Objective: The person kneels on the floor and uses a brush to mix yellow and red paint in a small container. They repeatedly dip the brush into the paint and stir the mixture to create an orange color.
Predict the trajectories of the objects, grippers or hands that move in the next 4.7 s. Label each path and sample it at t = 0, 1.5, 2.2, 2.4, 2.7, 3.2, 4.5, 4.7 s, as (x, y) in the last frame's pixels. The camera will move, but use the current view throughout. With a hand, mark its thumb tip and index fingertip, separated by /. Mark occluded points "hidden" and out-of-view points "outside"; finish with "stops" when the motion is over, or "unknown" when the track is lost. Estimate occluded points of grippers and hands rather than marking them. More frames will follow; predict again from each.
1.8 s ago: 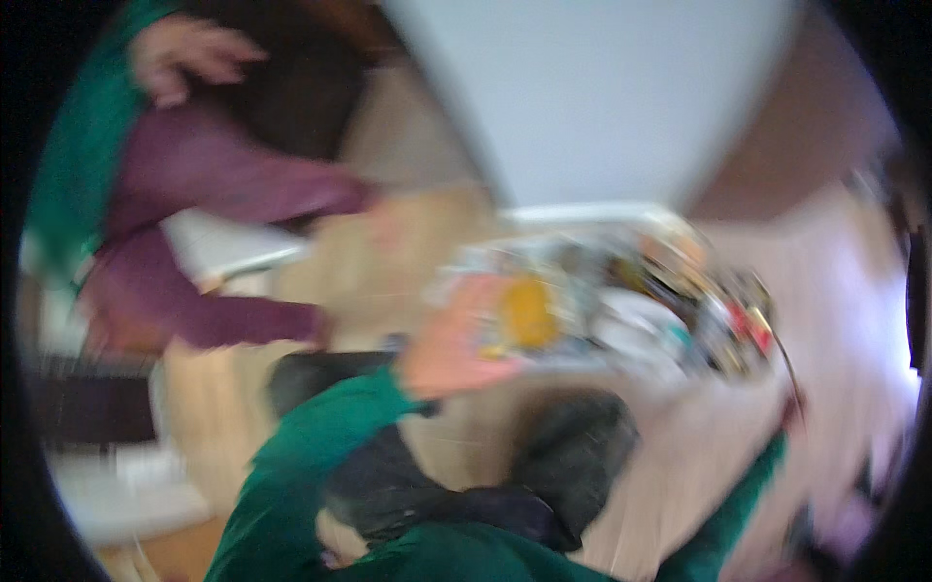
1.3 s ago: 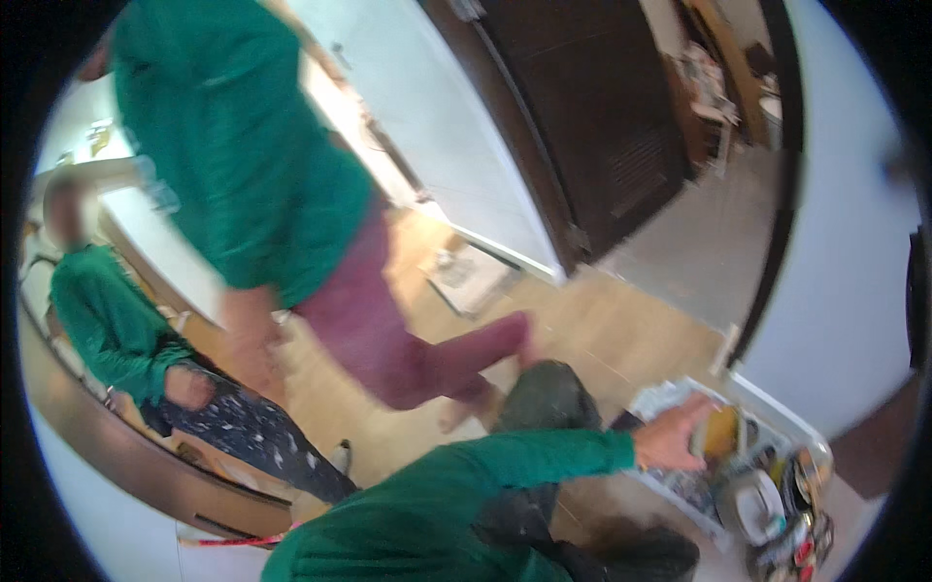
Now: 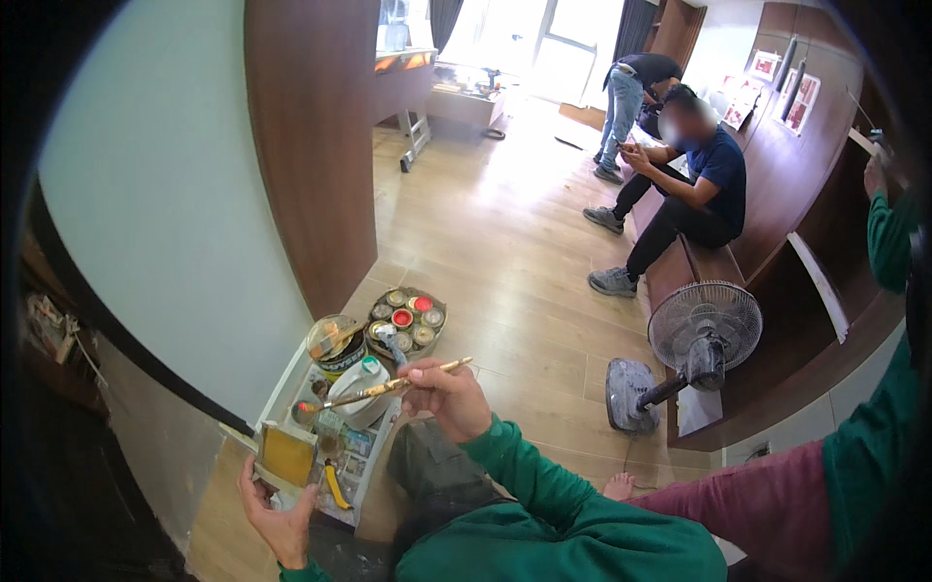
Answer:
small square paint container: (287, 455) (299, 460) (308, 458) (310, 454) (310, 451) (306, 446) (270, 500) (286, 511)
thin wooden-handled paintbrush: (386, 387) (367, 463) (363, 428) (381, 450) (375, 453) (366, 471) (304, 478) (304, 474)
left hand: (311, 491)/(255, 454) (329, 491)/(260, 451) (335, 491)/(272, 449) (337, 487)/(274, 447) (339, 482)/(273, 445) (338, 476)/(271, 445) (307, 524)/(236, 502) (319, 539)/(247, 505)
right hand: (417, 373)/(401, 369) (389, 473)/(369, 462) (381, 438)/(364, 425) (380, 453)/(363, 445) (377, 464)/(359, 450) (375, 470)/(354, 460) (318, 462)/(300, 467) (318, 464)/(309, 464)

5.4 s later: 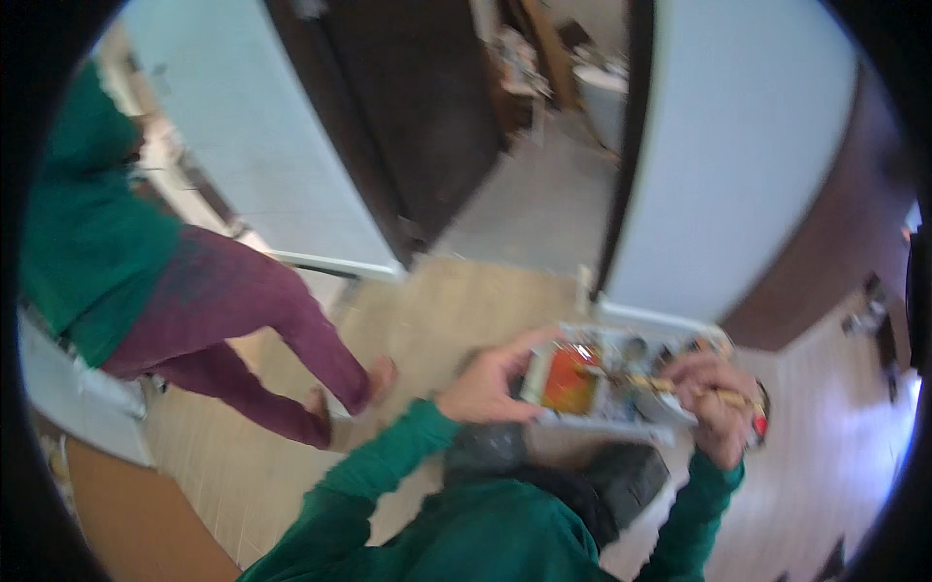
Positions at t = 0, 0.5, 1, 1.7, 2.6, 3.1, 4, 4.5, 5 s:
small square paint container: (565, 378) (567, 376) (561, 380) (554, 350) (555, 331) (581, 332) (612, 336) (615, 338) (619, 353)
thin wooden-handled paintbrush: (658, 384) (653, 390) (644, 380) (604, 367) (612, 383) (607, 399) (652, 413) (654, 415) (676, 411)
left hand: (542, 418)/(558, 331) (541, 418)/(562, 325) (536, 420)/(557, 332) (541, 393)/(537, 311) (558, 377)/(526, 306) (578, 377)/(549, 310) (607, 378)/(582, 314) (608, 379)/(588, 314) (605, 394)/(601, 322)
right hand: (690, 404)/(684, 394) (679, 407)/(668, 398) (668, 399)/(660, 387) (635, 375)/(620, 357) (619, 401)/(624, 378) (610, 397)/(617, 380) (643, 413)/(655, 394) (659, 417)/(658, 406) (674, 407)/(673, 400)

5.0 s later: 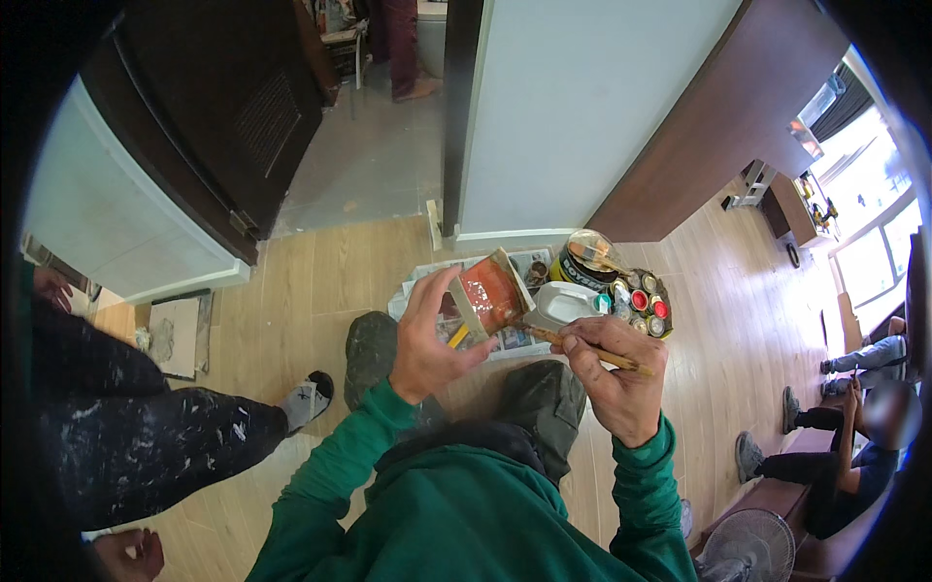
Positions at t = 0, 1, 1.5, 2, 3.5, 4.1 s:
small square paint container: (491, 294) (502, 326) (504, 321) (498, 307) (435, 233) (399, 218)
thin wooden-handled paintbrush: (580, 346) (590, 334) (604, 365) (590, 372) (524, 316) (464, 305)
left hand: (490, 341)/(459, 265) (484, 370)/(484, 282) (485, 367)/(483, 278) (485, 355)/(474, 270) (441, 276)/(398, 207) (403, 264)/(365, 194)
right hand: (575, 343)/(572, 334) (597, 357)/(588, 342) (594, 366)/(585, 354) (585, 373)/(580, 358) (532, 344)/(522, 314) (471, 332)/(460, 311)

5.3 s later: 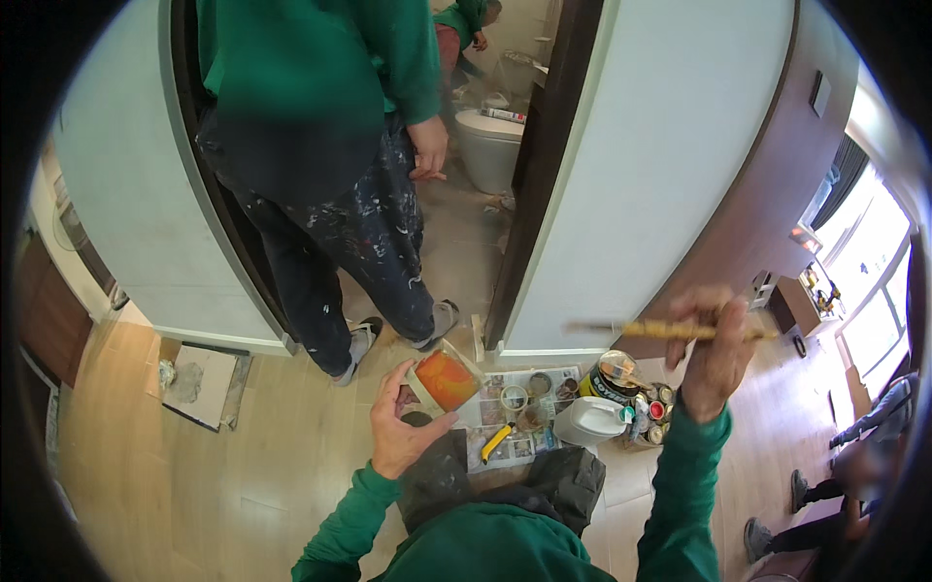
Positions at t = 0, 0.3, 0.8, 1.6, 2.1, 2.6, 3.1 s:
small square paint container: (444, 378) (477, 357) (540, 332) (521, 342) (472, 356) (491, 373) (451, 382)
thin wooden-handled paintbrush: (670, 330) (637, 364) (615, 385) (595, 387) (609, 389) (580, 394) (576, 384)
left hand: (453, 414)/(413, 358) (486, 398)/(439, 328) (545, 377)/(509, 307) (529, 383)/(481, 321) (490, 402)/(431, 335) (508, 414)/(450, 350) (469, 420)/(403, 361)
right hand: (734, 284)/(680, 299) (692, 364)/(656, 359) (641, 389)/(621, 381) (647, 386)/(623, 387) (653, 402)/(636, 392) (597, 402)/(590, 394) (629, 391)/(611, 384)

